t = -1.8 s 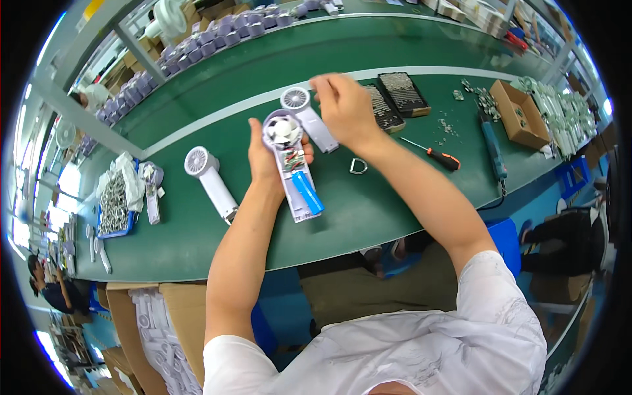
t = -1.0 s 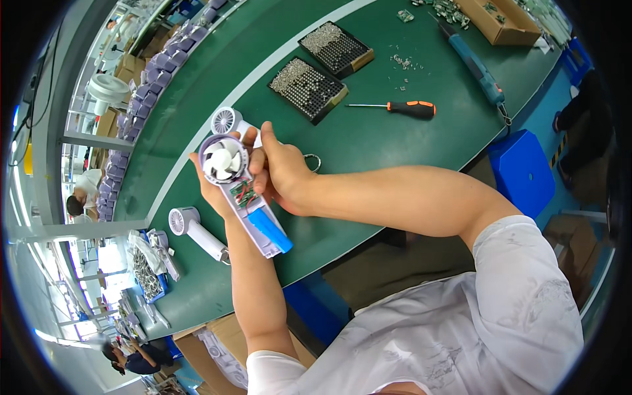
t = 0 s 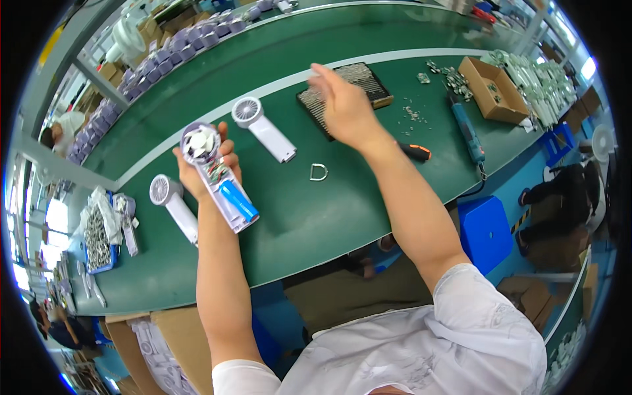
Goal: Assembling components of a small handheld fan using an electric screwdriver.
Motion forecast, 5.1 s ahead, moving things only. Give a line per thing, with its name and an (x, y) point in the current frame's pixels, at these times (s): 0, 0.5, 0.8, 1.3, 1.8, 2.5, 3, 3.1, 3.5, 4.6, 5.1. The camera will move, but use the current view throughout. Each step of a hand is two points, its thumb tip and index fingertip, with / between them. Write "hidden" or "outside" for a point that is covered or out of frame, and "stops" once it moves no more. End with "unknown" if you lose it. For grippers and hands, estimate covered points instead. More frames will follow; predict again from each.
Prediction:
lavender fan handle shell with circuit board: (219, 180) (240, 168) (242, 167) (243, 167) (245, 166) (257, 152) stops
purple fan motor with white blades: (199, 143) (213, 136) (213, 140) (214, 141) (217, 140) (223, 126) stops
blue cylindrical battery: (238, 200) (261, 190) (267, 184) (260, 178) (271, 169) (282, 143) (282, 145) (283, 145) stops
left hand: (175, 146)/(208, 121) (182, 144)/(221, 119) (177, 151)/(218, 122) (179, 151)/(222, 125) (182, 153)/(231, 128) (209, 140)/(236, 116) (212, 139)/(233, 115) (212, 139)/(233, 115) (217, 139)/(234, 117) (227, 141)/(240, 119) (226, 141)/(241, 119)
right hand: (327, 93)/(313, 72) (331, 103)/(322, 86) (263, 166)/(267, 154) (259, 186)/(259, 171) (261, 174)/(261, 160) (263, 153)/(271, 151) (263, 156)/(269, 150) (266, 155)/(272, 145) (268, 149)/(270, 135) (270, 147)/(275, 141) (271, 146)/(276, 140)

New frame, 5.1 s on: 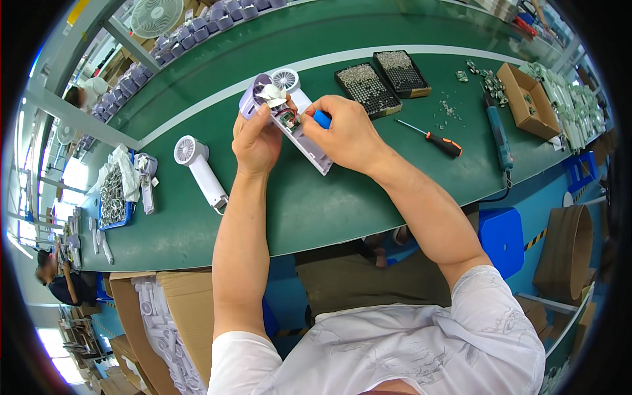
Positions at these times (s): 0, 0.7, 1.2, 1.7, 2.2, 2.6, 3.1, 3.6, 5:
lavender fan handle shell with circuit board: (292, 126) (291, 129) (268, 127) (271, 126) (286, 128) (297, 125) (304, 123) (306, 126) (307, 139)
purple fan motor with white blades: (263, 96) (262, 97) (241, 95) (244, 93) (262, 94) (267, 93) (272, 92) (273, 95) (281, 101)
blue cylindrical battery: (323, 119) (326, 114) (342, 125) (341, 106) hidden hidden hidden hidden hidden
left hand: (262, 108)/(279, 89) (259, 109)/(280, 89) (226, 109)/(252, 85) (226, 106)/(254, 83) (244, 107)/(271, 82) (266, 107)/(272, 80) (282, 105)/(282, 81) (295, 112)/(288, 88) (294, 120)/(291, 95)
right hand: (306, 119)/(312, 115) (308, 115)/(309, 115) (334, 128)/(338, 126) (331, 111)/(341, 99) (329, 103)/(332, 94) (301, 125)/(307, 122) (305, 117)/(310, 115) (306, 117)/(313, 115) (314, 128)/(313, 122)

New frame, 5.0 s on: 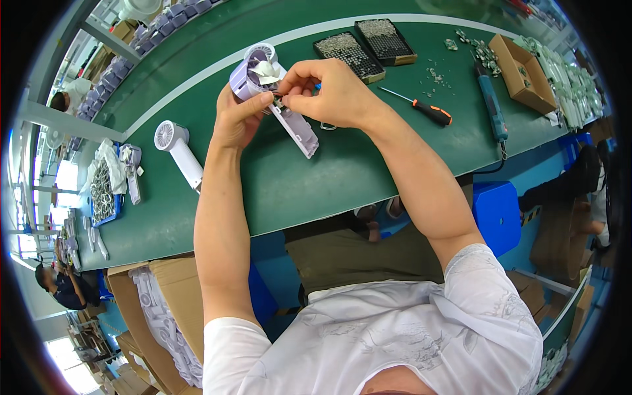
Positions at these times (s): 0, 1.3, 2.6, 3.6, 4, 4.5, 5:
lavender fan handle shell with circuit board: (284, 113) (283, 122) (284, 117) (285, 121) (284, 111) (271, 88) (275, 77)
purple fan motor with white blades: (256, 76) (261, 77) (258, 74) (256, 77) (253, 75) (227, 72) (230, 69)
left hand: (269, 94)/(266, 70) (272, 95)/(272, 74) (276, 94)/(268, 70) (274, 100)/(266, 69) (261, 96)/(267, 67) (243, 86)/(237, 55) (228, 83)/(237, 52)
right hand: (290, 101)/(289, 95) (289, 109)/(292, 102) (283, 99)/(292, 101) (283, 94)/(290, 101) (284, 87)/(292, 85) (271, 116)/(283, 77) (276, 98)/(287, 72)

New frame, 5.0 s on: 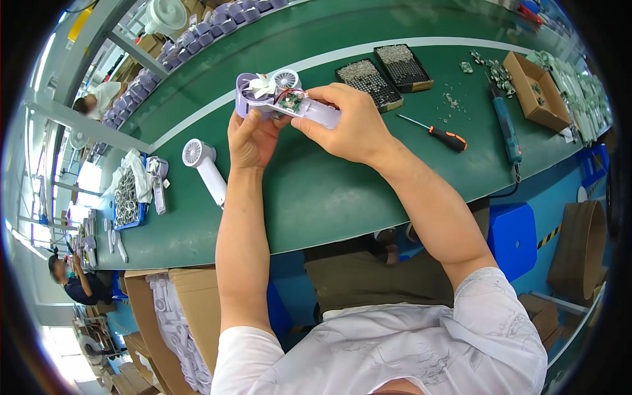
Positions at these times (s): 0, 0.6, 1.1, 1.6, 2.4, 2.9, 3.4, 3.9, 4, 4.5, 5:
lavender fan handle shell with circuit board: (298, 105) (294, 102) (292, 99) (291, 107) (313, 75) (303, 86) (289, 102) (282, 123) (280, 128) (276, 147) (279, 143)
purple fan motor with white blades: (256, 95) (254, 96) (251, 95) (232, 98) (240, 102) (274, 119) (268, 133) (272, 148) (269, 152) (263, 164) (266, 160)
left hand: (254, 109)/(262, 77) (253, 113)/(263, 80) (239, 105)/(258, 80) (216, 105)/(238, 83) (226, 108)/(251, 85) (256, 121)/(273, 103) (274, 147)/(272, 119) (287, 171)/(273, 129) (285, 173)/(267, 126) (280, 180)/(262, 142) (283, 179)/(266, 140)
right hand: (299, 125)/(309, 100) (299, 125)/(308, 96) (300, 126)/(308, 94) (302, 132)/(307, 98) (305, 113)/(315, 99) (293, 122)/(301, 107) (291, 141)/(291, 127) (295, 153)/(293, 142) (295, 155)/(294, 145) (299, 165)/(294, 145) (299, 163)/(297, 141)

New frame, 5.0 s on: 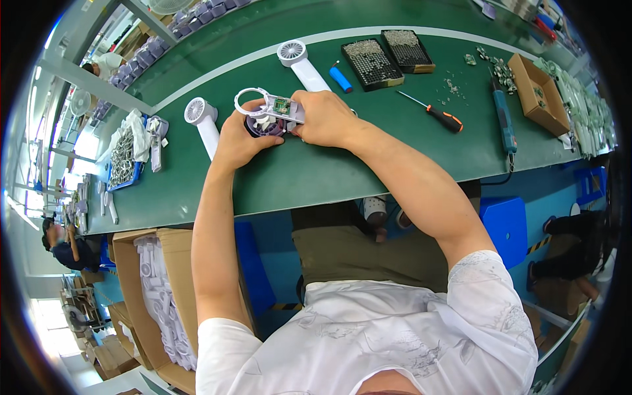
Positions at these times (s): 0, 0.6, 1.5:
lavender fan handle shell with circuit board: (279, 108) (282, 105) (335, 121)
left hand: (280, 143)/(267, 104) (280, 138)/(265, 99) (316, 141)/(321, 108)
right hand: (297, 129)/(297, 108) (298, 128)/(298, 108) (348, 144)/(357, 120)

